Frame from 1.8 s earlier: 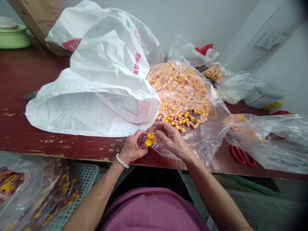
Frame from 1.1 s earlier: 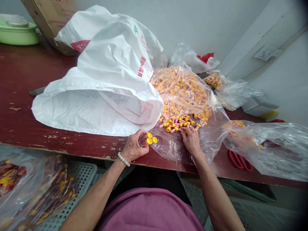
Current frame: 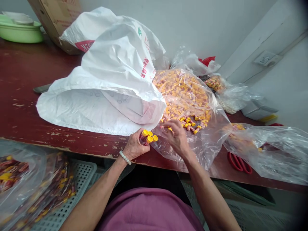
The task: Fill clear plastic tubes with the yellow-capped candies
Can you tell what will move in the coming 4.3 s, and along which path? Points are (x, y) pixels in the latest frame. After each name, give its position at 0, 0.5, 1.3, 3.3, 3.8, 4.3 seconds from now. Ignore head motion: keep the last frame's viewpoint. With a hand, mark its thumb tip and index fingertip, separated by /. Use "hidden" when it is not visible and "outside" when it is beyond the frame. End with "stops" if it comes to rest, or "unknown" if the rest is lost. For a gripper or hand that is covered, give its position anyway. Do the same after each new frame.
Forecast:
yellow-capped candy: (169, 129) (155, 138) hidden hidden hidden hidden
left hand: (148, 144)/(147, 138) (149, 144)/(146, 138) (150, 145)/(146, 137) (119, 100)/(118, 96) unknown
right hand: (169, 133)/(162, 128) (162, 137)/(157, 133) (150, 146)/(146, 132) (146, 145)/(143, 141) (149, 141)/(144, 139) (149, 142)/(145, 139)

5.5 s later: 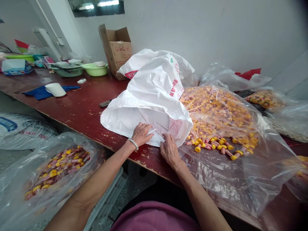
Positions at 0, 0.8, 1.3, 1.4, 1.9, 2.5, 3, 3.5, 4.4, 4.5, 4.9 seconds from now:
bunch of clear plastic tubes: hidden (141, 150) (124, 148) (121, 146) (125, 143) (122, 143) (123, 135) (120, 136) (115, 135) stops
left hand: (151, 134)/(153, 128) (147, 144)/(149, 144) (127, 145)/(130, 137) (128, 147)/(130, 137) (129, 140)/(132, 136) (123, 142)/(128, 134) (126, 135)/(125, 129) (119, 131)/(124, 130) (123, 137)/(122, 130) stops
right hand: (164, 142)/(162, 135) (144, 154)/(144, 144) (146, 138)/(146, 133) (147, 138)/(148, 133) (143, 145)/(143, 140) (135, 126)/(141, 120) (138, 127)/(136, 122) (133, 127)/(129, 124) (140, 127)/(140, 122) (141, 127)/(140, 123) (149, 130)/(147, 126)

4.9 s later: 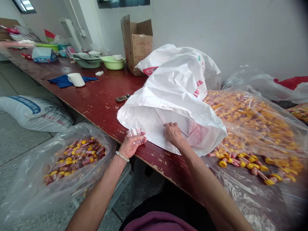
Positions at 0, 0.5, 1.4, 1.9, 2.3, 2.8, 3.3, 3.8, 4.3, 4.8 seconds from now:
bunch of clear plastic tubes: (135, 134) (151, 140) (190, 163) (193, 166) (193, 168) (192, 163) (194, 168) (194, 166) stops
yellow-capped candy: hidden hidden hidden (219, 173) (205, 177) (204, 166) (205, 168) (206, 170) (205, 166) hidden
yellow-capped candy: hidden hidden hidden hidden hidden hidden (217, 171) (202, 166) (197, 161) hidden
left hand: (144, 137)/(142, 130) (161, 147)/(155, 136) (202, 177)/(195, 161) (202, 179)/(199, 164) (200, 179)/(197, 165) (202, 177)/(196, 162) (202, 178)/(201, 166) (200, 175)/(196, 162) (199, 175)/(194, 159) (200, 175)/(196, 163)
right hand: (166, 132)/(164, 128) (162, 145)/(163, 140) (228, 161)/(228, 160) (220, 177)/(216, 166) (221, 190)/(205, 177) (218, 155)/(212, 152) (218, 174)/(211, 162) (222, 180)/(209, 166) (234, 167)/(231, 161) (213, 180)/(203, 167)

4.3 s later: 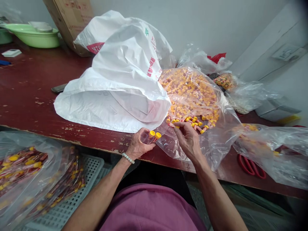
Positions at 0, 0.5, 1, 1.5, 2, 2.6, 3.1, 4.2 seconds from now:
yellow-capped candy: hidden hidden hidden hidden hidden (156, 127) (148, 133) hidden
right hand: (174, 129)/(173, 125) (161, 144)/(152, 137) (161, 146)/(157, 133) (153, 146)/(154, 131) (183, 125)/(181, 121) (156, 131)/(155, 127) (150, 139)/(147, 135) (162, 132)/(161, 124)

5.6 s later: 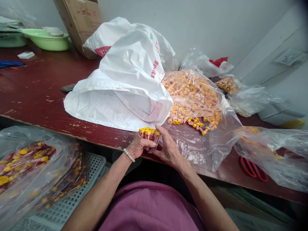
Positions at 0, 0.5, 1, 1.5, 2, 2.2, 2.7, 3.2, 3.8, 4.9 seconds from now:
bunch of clear plastic tubes: (149, 135) (152, 137) (159, 141) (164, 138) (166, 140) (168, 140) (167, 138) (167, 140) (168, 139) (165, 132)
yellow-capped candy: hidden hidden hidden hidden (169, 132) (172, 132) (191, 121) (178, 133) (181, 124) (186, 136)
left hand: (156, 145)/(153, 141) (159, 149)/(157, 139) (161, 151)/(165, 136) (168, 150)/(167, 132) (168, 150)/(168, 142) (168, 150)/(168, 142) (169, 149)/(170, 140) (168, 150)/(170, 139) (172, 148)/(172, 132) (173, 138)/(169, 130)
right hand: (151, 151)/(156, 127) (155, 144)/(154, 132) (164, 136)/(161, 138) (179, 125)/(178, 128) (171, 134)/(172, 135) (175, 134)/(176, 135) (192, 124)/(194, 125) (175, 132)/(173, 128) (188, 122)/(185, 124) (188, 128)/(187, 130)

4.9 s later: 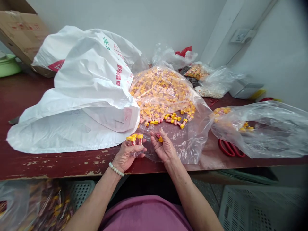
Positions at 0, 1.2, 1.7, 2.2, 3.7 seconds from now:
bunch of clear plastic tubes: (135, 141) (143, 142) (145, 145) (142, 146) (140, 143)
left hand: (144, 146)/(141, 137) (157, 150)/(149, 137) (157, 152)/(149, 140) (152, 153)/(146, 141) (149, 152)/(144, 141)
right hand: (159, 129)/(160, 132) (231, 131)/(228, 130) (255, 129)/(256, 124) (179, 124)/(181, 122) (143, 158)/(146, 135)

